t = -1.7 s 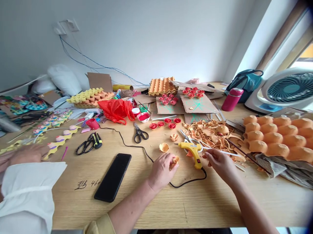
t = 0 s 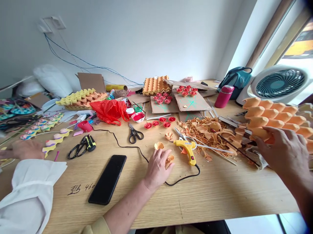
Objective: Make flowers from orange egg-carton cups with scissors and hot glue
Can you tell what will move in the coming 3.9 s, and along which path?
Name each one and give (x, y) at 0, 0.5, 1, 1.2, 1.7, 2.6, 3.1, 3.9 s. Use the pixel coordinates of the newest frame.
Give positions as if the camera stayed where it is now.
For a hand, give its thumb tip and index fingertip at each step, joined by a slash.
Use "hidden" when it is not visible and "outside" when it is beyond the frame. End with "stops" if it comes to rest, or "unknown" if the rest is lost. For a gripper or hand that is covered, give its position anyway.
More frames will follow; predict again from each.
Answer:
orange egg-carton tray: (276, 120) (240, 111) (187, 117) (185, 115) (185, 121) (192, 121) (193, 123) (199, 116)
left hand: (171, 162)/(172, 152) (185, 154)/(180, 138) (172, 126)/(167, 120) (169, 123)/(166, 116) (172, 122)/(165, 114) (175, 125)/(169, 117) (178, 126)/(172, 119) (185, 131)/(178, 121)
right hand: (255, 134)/(263, 128) (218, 149)/(218, 137) (210, 132)/(218, 116) (211, 108)/(207, 105) (206, 120)/(196, 116) (214, 125)/(205, 119) (217, 122)/(206, 120) (223, 121)/(214, 119)

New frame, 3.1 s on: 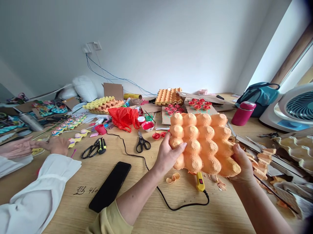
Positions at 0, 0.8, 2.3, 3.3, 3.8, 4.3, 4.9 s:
orange egg-carton tray: (203, 144) (209, 138) (209, 139) (205, 144) (206, 145) (199, 150) (201, 157)
left hand: (187, 143)/(181, 134) (193, 149)/(188, 137) (194, 149)/(187, 139) (190, 144)/(186, 142) (195, 148)/(185, 135) (183, 137)/(177, 134) (187, 141)/(181, 139)
right hand: (233, 144)/(219, 139) (240, 144)/(229, 140) (241, 141)/(227, 137) (236, 143)/(223, 138) (236, 145)/(227, 142) (237, 146)/(214, 141) (229, 145)/(217, 143)

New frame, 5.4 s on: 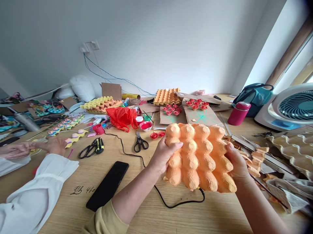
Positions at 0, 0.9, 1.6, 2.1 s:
orange egg-carton tray: (199, 157) (196, 165) (199, 166) (197, 163)
left hand: (185, 142)/(179, 136) (178, 136)/(173, 136) (178, 137)/(172, 138) (184, 142)/(173, 130)
right hand: (227, 143)/(211, 141) (221, 148)/(212, 145) (223, 146)/(215, 146) (222, 145)/(214, 143)

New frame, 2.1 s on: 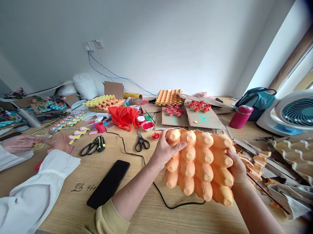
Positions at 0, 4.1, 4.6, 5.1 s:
orange egg-carton tray: (200, 164) (205, 179) (207, 181) (202, 173)
left hand: (187, 143)/(176, 131) (177, 135)/(181, 139) (174, 136)/(179, 137) (175, 133)/(174, 130)

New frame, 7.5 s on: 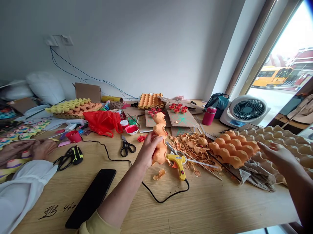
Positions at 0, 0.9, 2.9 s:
orange egg-carton strip: (159, 138) (186, 139) (196, 138)
left hand: (164, 137)/(161, 132) (181, 157)/(172, 137) unknown
right hand: (254, 141)/(267, 147) (185, 142)/(182, 139) (198, 140)/(193, 137)

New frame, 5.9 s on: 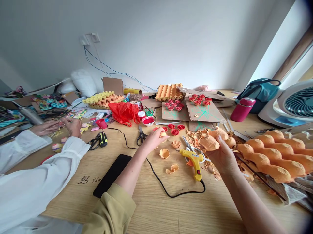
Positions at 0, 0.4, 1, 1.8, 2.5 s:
orange egg-carton strip: (213, 139) (207, 140) (205, 140) (193, 146) (205, 152)
orange egg-carton cup: (162, 134) hidden hidden (161, 144) (161, 144)
left hand: (168, 136)/(165, 135) (170, 142)/(169, 141) (170, 136)/(172, 134) (195, 154)/(191, 144) (199, 159)/(197, 150)
right hand: (216, 135)/(211, 132) (208, 139)/(203, 137) (205, 140)/(201, 140) (200, 148)/(198, 140) (215, 149)/(200, 145)

